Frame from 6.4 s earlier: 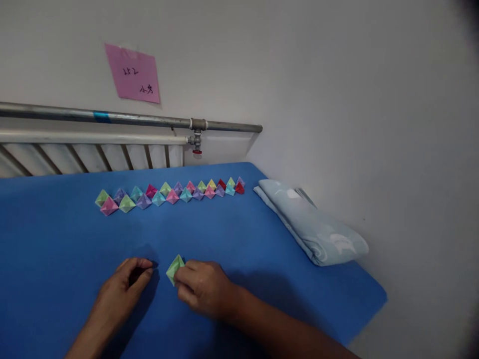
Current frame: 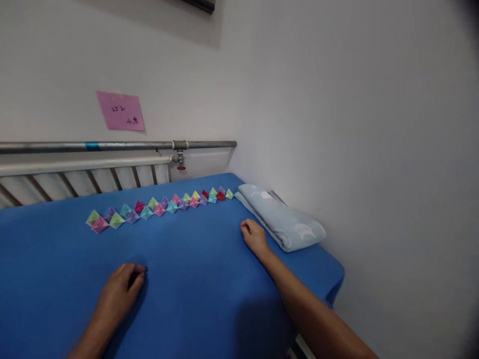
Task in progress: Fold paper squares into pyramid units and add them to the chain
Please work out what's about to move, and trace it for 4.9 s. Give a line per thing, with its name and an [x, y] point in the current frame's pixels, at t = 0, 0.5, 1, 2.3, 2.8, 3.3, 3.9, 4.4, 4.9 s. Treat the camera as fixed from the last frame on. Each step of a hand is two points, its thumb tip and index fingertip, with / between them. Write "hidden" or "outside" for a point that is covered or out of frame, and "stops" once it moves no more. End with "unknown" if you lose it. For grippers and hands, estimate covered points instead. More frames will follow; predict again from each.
left hand: [144, 271]/[145, 272] [139, 305]/[138, 301] [138, 316]/[138, 312] outside unknown
right hand: [244, 226]/[240, 227] [232, 236]/[234, 228] [226, 240]/[228, 230] [183, 275]/[181, 273] [184, 275]/[180, 273] [185, 275]/[180, 274] [181, 273]/[178, 273] [202, 292]/[194, 292] outside/[202, 349]

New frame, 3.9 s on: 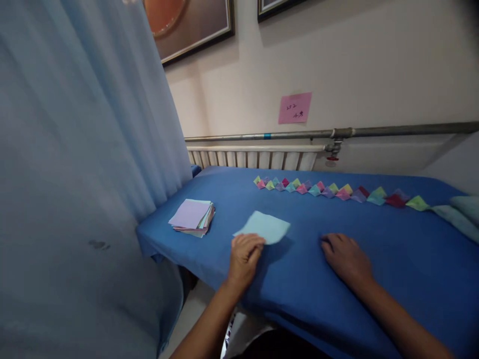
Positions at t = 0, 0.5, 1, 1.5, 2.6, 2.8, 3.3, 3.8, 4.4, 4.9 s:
light blue paper square: [263, 228] [324, 279] [329, 284] [322, 294] [319, 283] stops
left hand: [257, 243]/[265, 242] [290, 295]/[304, 304] [291, 297]/[302, 306] [280, 306]/[292, 313] [290, 286]/[299, 277] [317, 316]/[325, 305] [320, 321]/[321, 304] [318, 314]/[322, 309] [311, 298]/[307, 301] [308, 296]/[304, 298]
right hand: [326, 241]/[320, 241] [351, 267]/[339, 261] [384, 334]/[352, 293] [356, 330]/[333, 315] [342, 297]/[333, 276] [342, 307]/[330, 286] [347, 338]/[335, 310] [346, 328]/[334, 318] [346, 310]/[348, 318] [348, 307]/[352, 315]

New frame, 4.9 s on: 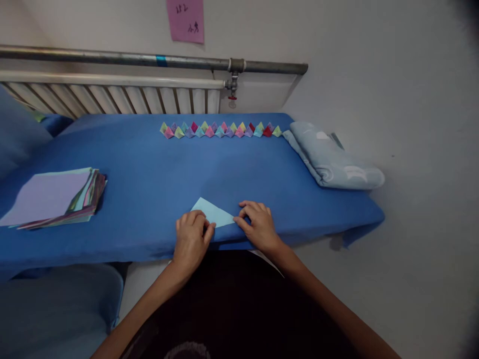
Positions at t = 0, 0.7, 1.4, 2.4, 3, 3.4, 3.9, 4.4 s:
light blue paper square: [213, 213] [213, 215] [221, 221] [227, 225] [225, 221] [224, 216] stops
left hand: [212, 222]/[210, 225] [222, 237]/[221, 227] [216, 234]/[220, 232] [211, 232]/[222, 229] [216, 234]/[221, 229] [215, 228]/[217, 228] [214, 223]/[213, 225] [213, 233]/[226, 226]
right hand: [237, 215]/[239, 219] [237, 231]/[230, 225] [229, 230]/[223, 232] [235, 211]/[226, 208] [241, 232]/[235, 231] [243, 230]/[240, 232] [243, 226]/[244, 231] [241, 235]/[236, 228]

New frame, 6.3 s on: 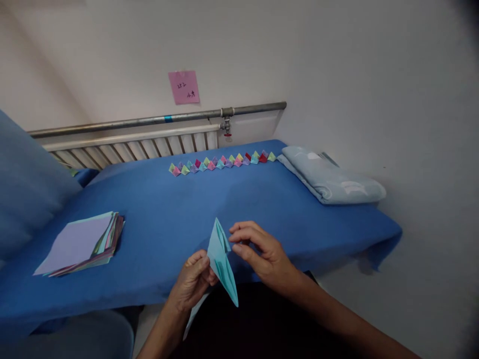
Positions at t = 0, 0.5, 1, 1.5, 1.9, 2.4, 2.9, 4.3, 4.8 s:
light blue paper square: [222, 259] [232, 261] [228, 250] [227, 253] [228, 254] [226, 256] [224, 261] [228, 253] [228, 252]
left hand: [210, 255]/[207, 268] [217, 255]/[213, 267] [227, 248]/[222, 235] [223, 250]/[222, 238] [221, 252]/[223, 237] [218, 250]/[221, 247] [221, 248]/[217, 241] [222, 263]/[226, 251] [224, 261]/[226, 251]
right hand: [236, 245]/[230, 244] [231, 254]/[229, 251] [231, 250]/[225, 253] [235, 244]/[223, 224] [237, 244]/[224, 239] [237, 250]/[227, 250] [227, 255]/[223, 239] [240, 259]/[232, 251] [235, 261]/[231, 252]

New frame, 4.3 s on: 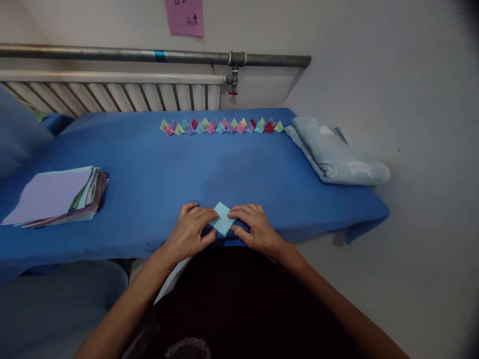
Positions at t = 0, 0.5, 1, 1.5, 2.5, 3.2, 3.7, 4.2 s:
left hand: [215, 228]/[220, 218] [218, 226]/[220, 217] [212, 220]/[216, 217] [210, 215]/[209, 218] [206, 223]/[221, 219] [215, 224]/[218, 220] [215, 226]/[217, 220] [212, 221]/[215, 219]
right hand: [233, 226]/[226, 218] [229, 227]/[225, 218] [235, 217]/[229, 217] [234, 212]/[234, 217] [236, 211]/[239, 214] [235, 226]/[224, 230] [234, 225]/[220, 225] [224, 220]/[219, 221]

